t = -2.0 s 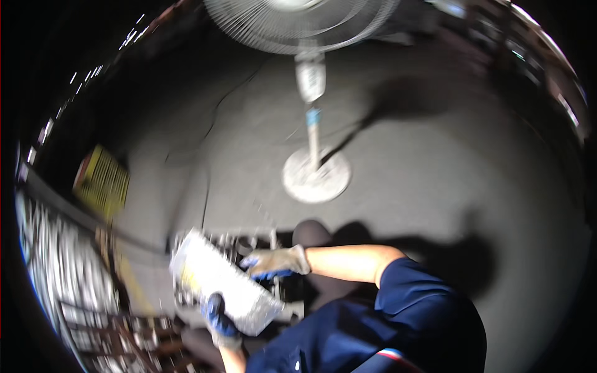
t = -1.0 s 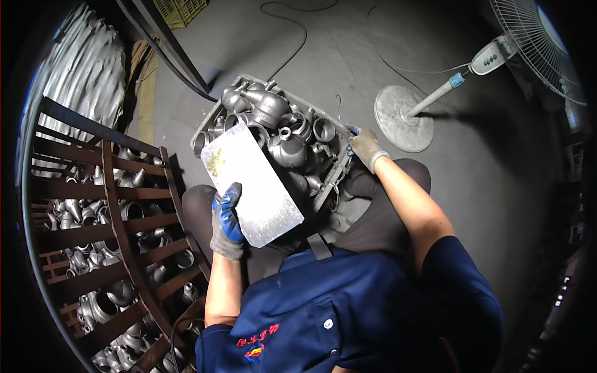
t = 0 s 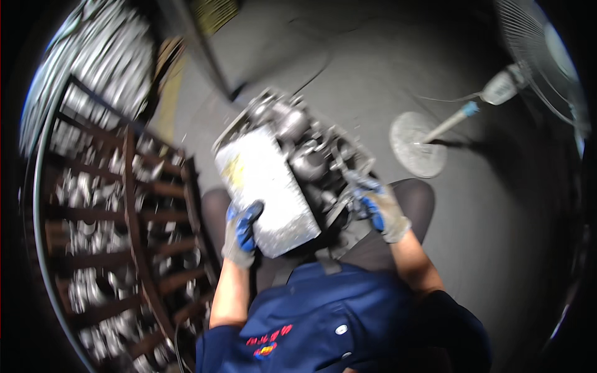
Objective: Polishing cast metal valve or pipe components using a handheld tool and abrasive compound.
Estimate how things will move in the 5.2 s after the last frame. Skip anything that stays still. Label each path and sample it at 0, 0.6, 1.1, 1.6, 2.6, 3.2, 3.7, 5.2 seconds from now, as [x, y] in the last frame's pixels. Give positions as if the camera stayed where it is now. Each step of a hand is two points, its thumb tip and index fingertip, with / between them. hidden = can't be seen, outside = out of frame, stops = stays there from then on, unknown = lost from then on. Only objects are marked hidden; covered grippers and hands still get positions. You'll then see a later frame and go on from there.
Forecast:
shiny rectangular metal plate with yellow smear: [267, 191] [240, 195] [241, 195] [242, 195] [239, 198] [245, 197] [246, 196] [241, 199]
thin metal scraper tool: [347, 174] [271, 188] [268, 183] [268, 184] [275, 210] [252, 183] [245, 178] [261, 187]
left hand: [262, 206]/[259, 185] [241, 209]/[237, 193] [241, 205]/[241, 192] [241, 205]/[241, 191] [234, 201]/[236, 185] [244, 204]/[244, 192] [244, 204]/[244, 193] [237, 204]/[237, 189]
right hand: [357, 193]/[350, 175] [297, 200]/[283, 185] [293, 193]/[282, 181] [290, 194]/[277, 180] [300, 216]/[282, 207] [276, 189]/[265, 177] [266, 185]/[255, 172] [286, 193]/[273, 180]

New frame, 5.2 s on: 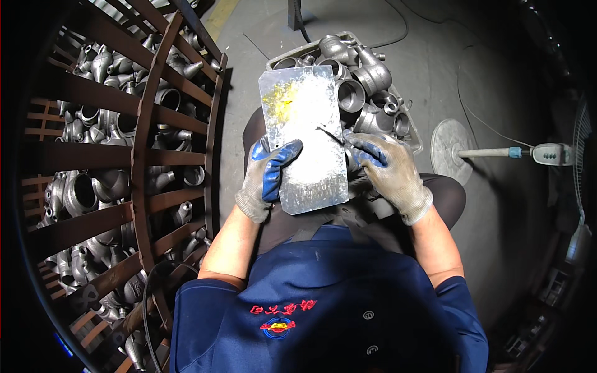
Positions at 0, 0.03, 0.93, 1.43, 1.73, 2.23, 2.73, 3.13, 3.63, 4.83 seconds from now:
thin metal scraper tool: [335, 137] [335, 136] [342, 167] [335, 176] [338, 175] [335, 175] [335, 172] [340, 171] [333, 175] [339, 168]
right hand: [359, 155]/[351, 137] [359, 154]/[351, 135] [363, 185]/[356, 170] [363, 186]/[352, 170] [366, 189]/[354, 173] [362, 187]/[349, 171] stops

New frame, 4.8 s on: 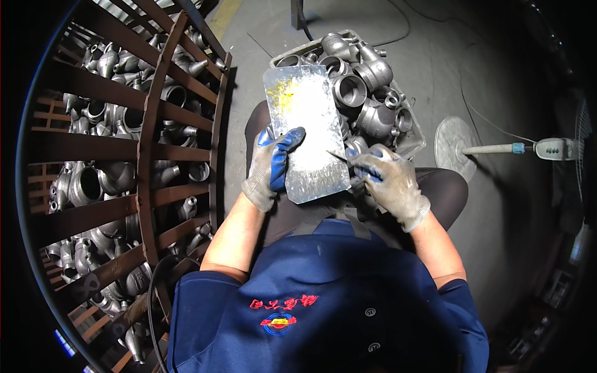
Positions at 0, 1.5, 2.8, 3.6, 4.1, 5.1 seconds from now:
shiny rectangular metal plate with yellow smear: [308, 133] [308, 134] [386, 127] [408, 143] [422, 137] [422, 137]
thin metal scraper tool: [342, 159] [338, 161] hidden hidden [426, 125] [419, 120]
cast metal valve body with narrow spout: [377, 117] [377, 117] hidden [376, 124] [388, 112] [374, 117]
left hand: [304, 132]/[308, 115] [302, 131]/[308, 115] [351, 109]/[354, 94] [379, 126]/[379, 107] [367, 89]/[369, 83] [354, 88]/[358, 83]
right hand: [362, 176]/[353, 163] [362, 177]/[351, 164] [405, 177]/[403, 167] [408, 167]/[409, 167] [423, 148]/[415, 133] [408, 133]/[398, 128]

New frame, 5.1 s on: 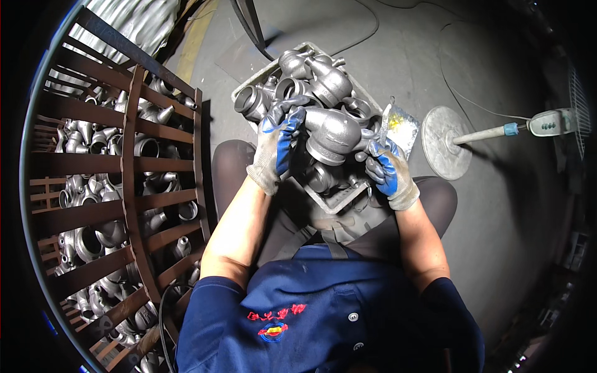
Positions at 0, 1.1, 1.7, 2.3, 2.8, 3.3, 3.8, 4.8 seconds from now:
thin metal scraper tool: [384, 126] [382, 149] [363, 183] [351, 190] [370, 168] [336, 169] [337, 167] [344, 177]
cast metal valve body with narrow spout: [331, 134] [341, 192] [308, 168] [304, 169] [303, 180] [304, 173] [310, 178] [315, 182]
left hand: [301, 110]/[307, 102] [323, 150]/[347, 150] [315, 167]/[321, 141] [309, 166]/[323, 145] [272, 172]/[314, 143] [260, 152]/[313, 143] [264, 155]/[318, 147] [277, 161]/[319, 152]
right hand: [373, 144]/[363, 139] [361, 171]/[355, 150] [344, 204]/[338, 186] [329, 215]/[323, 189] [362, 193]/[355, 162] [364, 200]/[360, 177] [366, 199]/[357, 180] [365, 202]/[362, 184]

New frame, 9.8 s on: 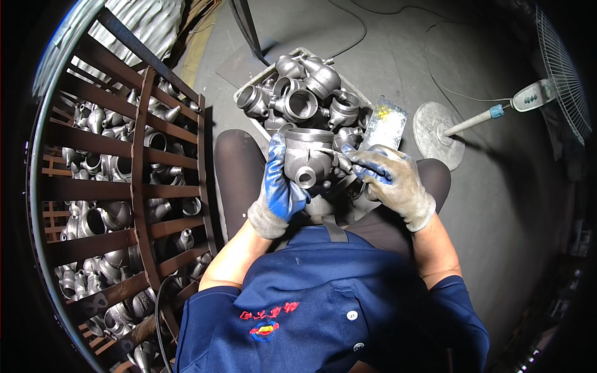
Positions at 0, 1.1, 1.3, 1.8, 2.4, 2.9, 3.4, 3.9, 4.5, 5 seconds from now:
thin metal scraper tool: [336, 154] [350, 147] [363, 143] [362, 148] [359, 151] [358, 149] [352, 150] [368, 145] [345, 144] [365, 139]
cast metal valve body with narrow spout: [309, 157] [320, 164] stops
left hand: [275, 137]/[314, 132] [291, 139]/[321, 134] [284, 156]/[322, 130] [287, 141]/[317, 136] [289, 140]/[319, 139] [296, 145]/[316, 138] [292, 139]/[324, 137] [304, 167]/[320, 137] [291, 140]/[320, 136] [296, 161]/[323, 139]
right hand: [365, 175]/[355, 156] [328, 164]/[330, 133] [338, 169]/[332, 144] [340, 163]/[332, 140] [334, 172]/[330, 155] [336, 170]/[330, 155] [335, 171]/[329, 150] [343, 159]/[341, 136] [327, 171]/[322, 142] [341, 170]/[335, 144]

